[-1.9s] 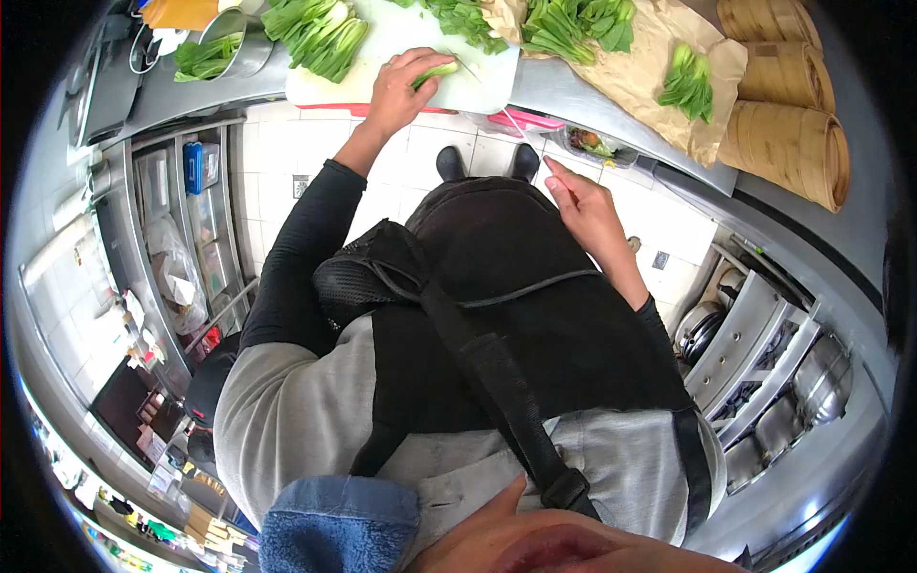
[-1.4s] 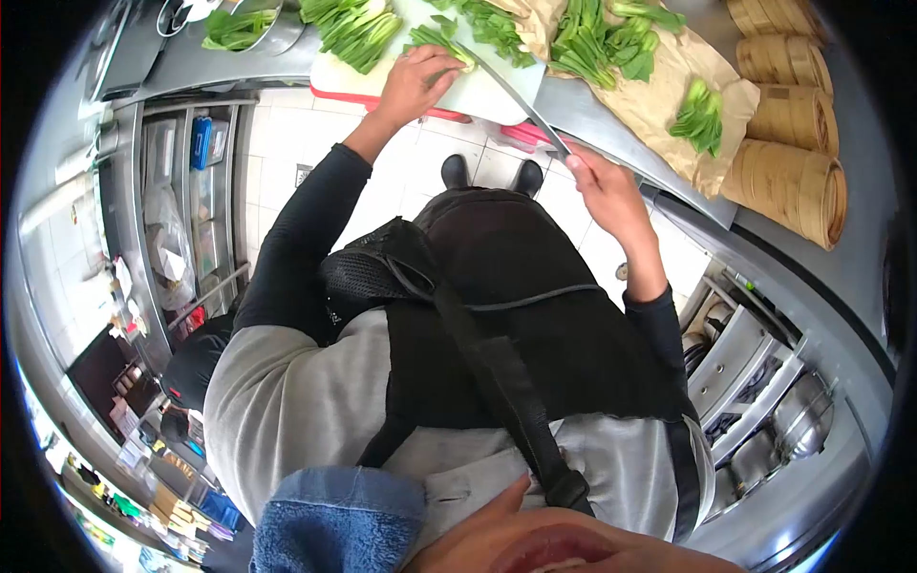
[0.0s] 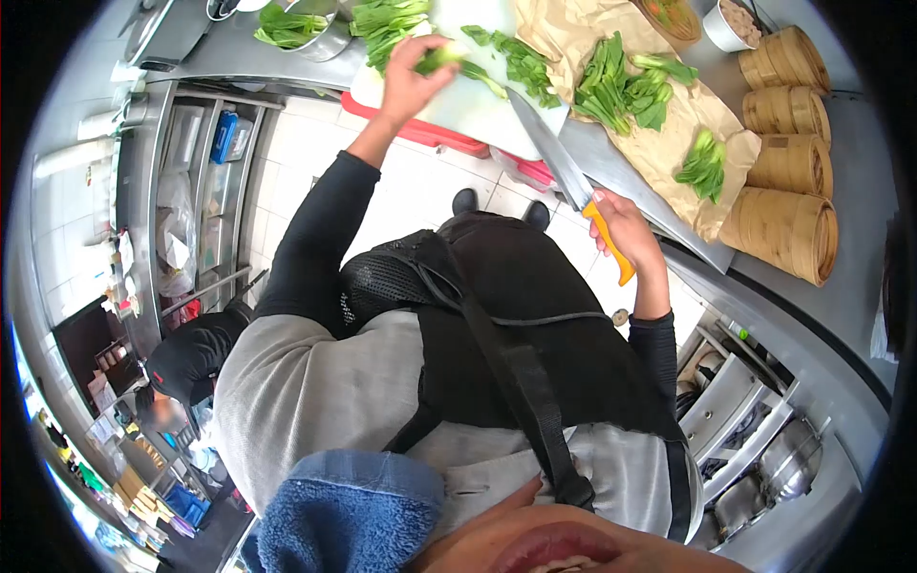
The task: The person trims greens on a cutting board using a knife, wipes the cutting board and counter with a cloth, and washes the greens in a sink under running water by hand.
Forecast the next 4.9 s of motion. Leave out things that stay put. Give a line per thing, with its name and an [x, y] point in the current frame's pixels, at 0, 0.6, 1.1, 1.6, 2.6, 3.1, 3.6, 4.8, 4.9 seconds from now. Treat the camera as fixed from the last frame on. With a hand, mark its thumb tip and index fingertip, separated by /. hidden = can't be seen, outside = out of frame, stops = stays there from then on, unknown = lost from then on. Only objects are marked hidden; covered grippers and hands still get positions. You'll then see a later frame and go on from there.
orange-handled knife: [565, 170] [574, 174] [607, 210] [588, 182] [547, 166] [529, 146] [532, 132] [548, 150] [553, 154]
leafy bok choy: [696, 159] [696, 159] [705, 166] [638, 87] [479, 98] [492, 93] [455, 116] [465, 114] [473, 117]
left hand: [451, 65]/[447, 43] [615, 72]/[635, 58] [721, 151]/[708, 142] [607, 49]/[604, 34] [460, 116]/[448, 98] [459, 119]/[448, 101] [432, 126]/[428, 123] [466, 131]/[485, 117] [479, 124]/[486, 106]
right hand: [596, 193]/[583, 199] [600, 215]/[591, 213] [621, 238]/[611, 233] [617, 220]/[604, 212] [583, 201]/[571, 197] [558, 173]/[555, 169] [563, 173]/[560, 162] [579, 192]/[576, 179] [577, 202]/[576, 189]

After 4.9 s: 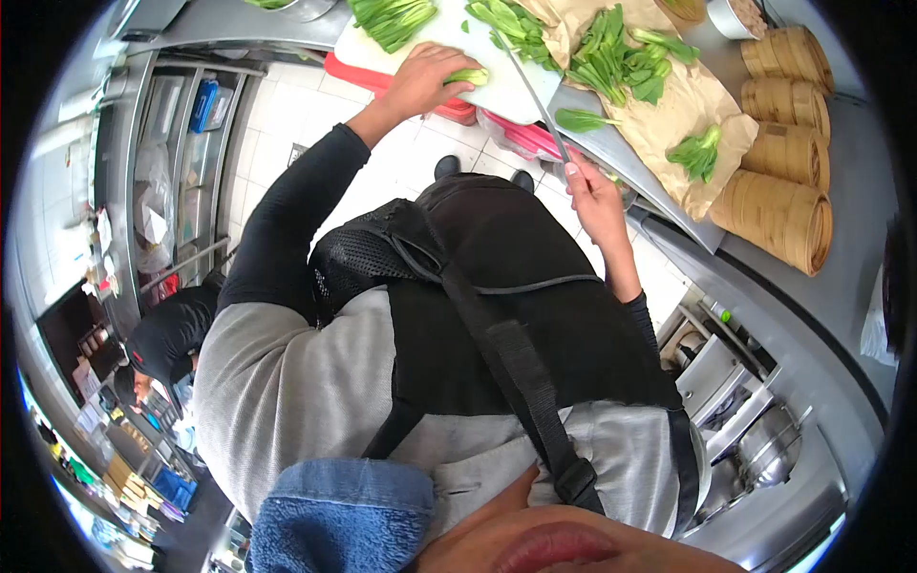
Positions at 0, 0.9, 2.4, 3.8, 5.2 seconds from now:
orange-handled knife: [546, 117] [539, 114] [565, 149] [729, 207] [734, 222]
leafy bok choy: [463, 76] [470, 46] outside hidden hidden
left hand: [469, 84]/[477, 66] [470, 69]/[482, 63] [400, 8]/outside [640, 52]/[636, 44] [721, 131]/[727, 104]
right hand: [569, 168]/[568, 155] [559, 146]/[552, 138] [604, 194]/[589, 192] [714, 248]/[725, 234] [714, 265]/[722, 253]

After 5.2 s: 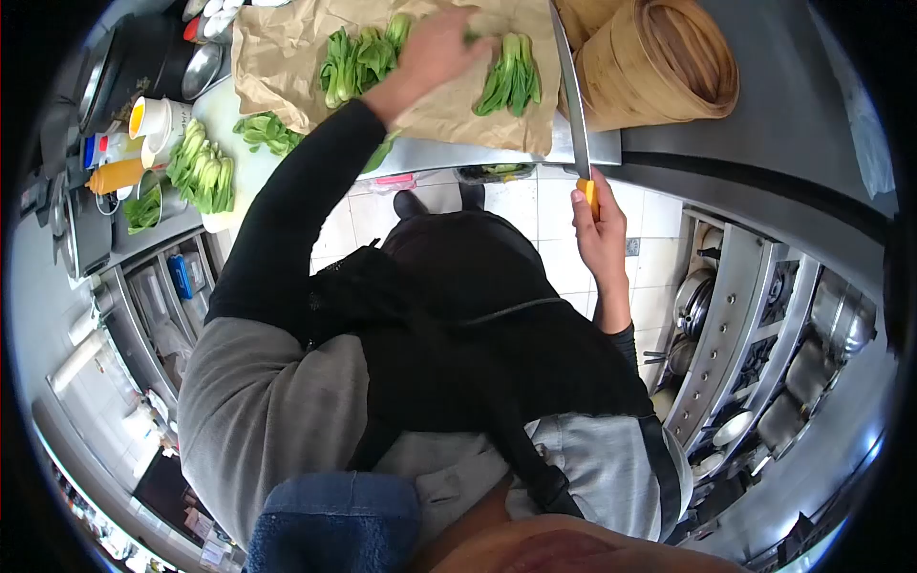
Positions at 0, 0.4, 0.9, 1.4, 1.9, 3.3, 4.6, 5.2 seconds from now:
orange-handled knife: [576, 126] [581, 134] [571, 119] [372, 116] [372, 165] [308, 181] [295, 177] [333, 195]
thick bok choy: hidden hidden [460, 78] [256, 162] [277, 170] [245, 203] [253, 215] [253, 200]
left hand: [484, 46]/[472, 13] [435, 24]/[440, 3] [479, 52]/[463, 20] [262, 154]/[244, 137] [282, 152]/[270, 136] [239, 198]/[222, 181] [258, 240]/[245, 239] [276, 206]/[269, 193]
right hand: [577, 196]/[588, 171] [580, 200]/[589, 178] [568, 191]/[577, 163] [438, 162]/[427, 133] [427, 205]/[416, 176] [329, 188]/[335, 180] [314, 181]/[323, 173] [368, 214]/[374, 204]

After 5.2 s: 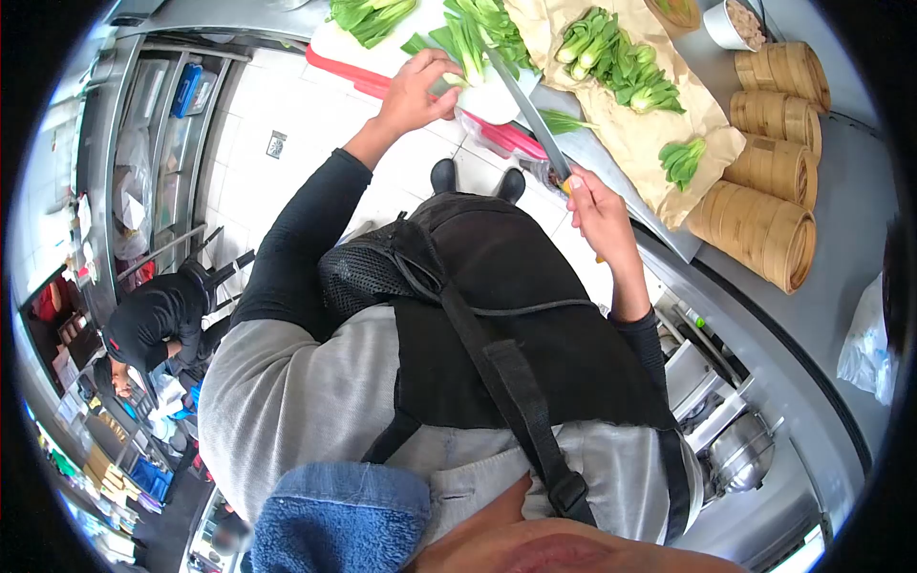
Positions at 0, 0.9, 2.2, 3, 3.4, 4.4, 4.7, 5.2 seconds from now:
orange-handled knife: [542, 135] [521, 144] [629, 196] [666, 265] [663, 260] [656, 262] [655, 269] [675, 270]
brown wrapping paper: [630, 115] [630, 115] [630, 115] [611, 99] [645, 136] [657, 130] [640, 115] [655, 124]
left hand: [455, 88]/[460, 70] [467, 91]/[469, 74] [432, 67]/[445, 54] outside [640, 61]/[626, 43] [660, 90]/[654, 77] [619, 72]/[589, 16] [658, 106]/[681, 66]
right hand: [574, 181]/[567, 172] [549, 179]/[541, 175] [635, 245]/[622, 232] [638, 305]/[647, 297] [648, 306]/[655, 296] [638, 306]/[645, 295] [635, 314]/[643, 303] [661, 307]/[666, 293]

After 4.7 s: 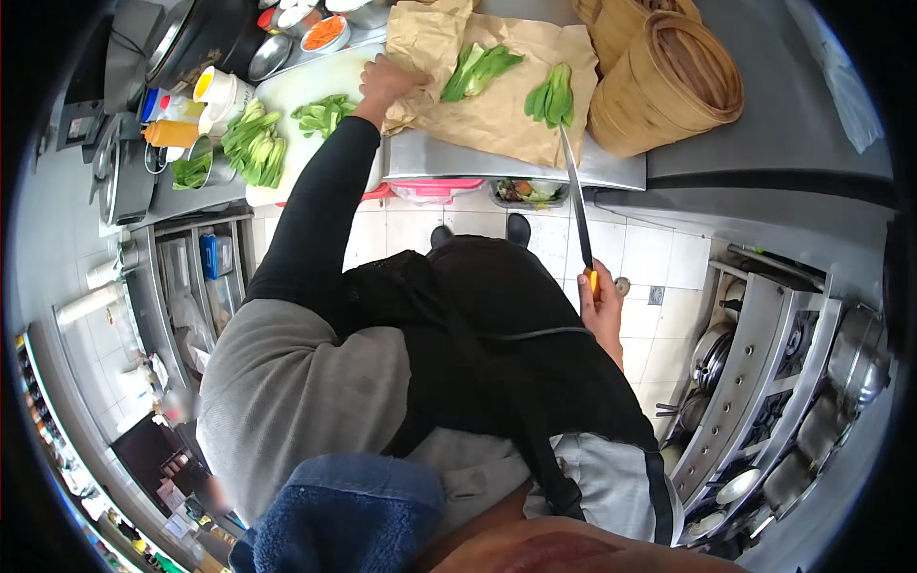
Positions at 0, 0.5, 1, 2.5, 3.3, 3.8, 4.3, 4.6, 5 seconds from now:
orange-handled knife: [580, 219] [589, 206] [590, 217] [568, 195] [579, 262] [642, 291] [548, 222] [508, 211] [496, 189]
brown wrapping paper: [494, 93] [497, 91] [504, 86] [518, 39] stops
bunch of leaf trimmings: [324, 115] [324, 115] [324, 115] [355, 124] [303, 206] [539, 188] [529, 186] stops
small green scraps: hidden hidden hidden hidden [346, 124] [346, 124] [361, 119] [379, 104] [373, 110]
left hand: [428, 81]/[379, 62] [466, 78]/[450, 31] [470, 73]/[452, 69] [377, 130]/[357, 110] [282, 182]/[289, 196] [507, 162]/[513, 162] [317, 123]/[292, 122] [367, 123]/[347, 90] [354, 123]/[348, 123]
right hand: [584, 278]/[592, 261] [596, 254]/[601, 236] [598, 275]/[602, 257] [578, 261]/[581, 243] [579, 324]/[581, 309] [648, 340]/[649, 330] [576, 279]/[579, 260] [527, 271]/[534, 252] [517, 250]/[524, 232]

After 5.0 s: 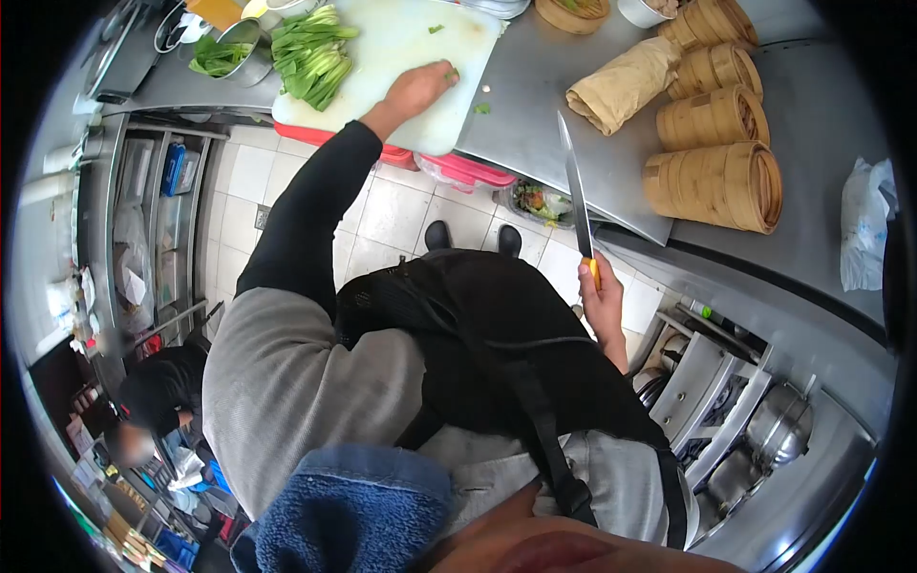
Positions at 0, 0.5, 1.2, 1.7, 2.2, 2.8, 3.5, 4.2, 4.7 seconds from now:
orange-handled knife: [579, 208] [625, 207] [531, 62] [539, 120] [510, 89] [522, 201] [643, 258] [558, 263] [385, 311]
small green scraps: [450, 74] [419, 85] [380, 183] [416, 155] [416, 154] [374, 188] hidden hidden hidden
pale green cloth: [351, 457] [351, 457] [351, 457] [351, 457] [351, 457] [351, 457] [351, 457] [351, 457] [325, 359]
left hand: [455, 81]/[445, 77] [485, 109]/[483, 97] [380, 170]/[388, 176] [404, 149]/[433, 149] [392, 151]/[419, 149] [360, 191]/[379, 184] [553, 151]/[530, 136] [384, 403]/[374, 402] [334, 360]/[314, 350]
right hand: [583, 268]/[588, 253] [630, 263]/[631, 247] [548, 83]/[546, 66] [563, 152]/[562, 134] [535, 121]/[536, 104] [560, 245]/[558, 221] [661, 304]/[658, 288] [586, 287]/[576, 271] [406, 312]/[402, 304]

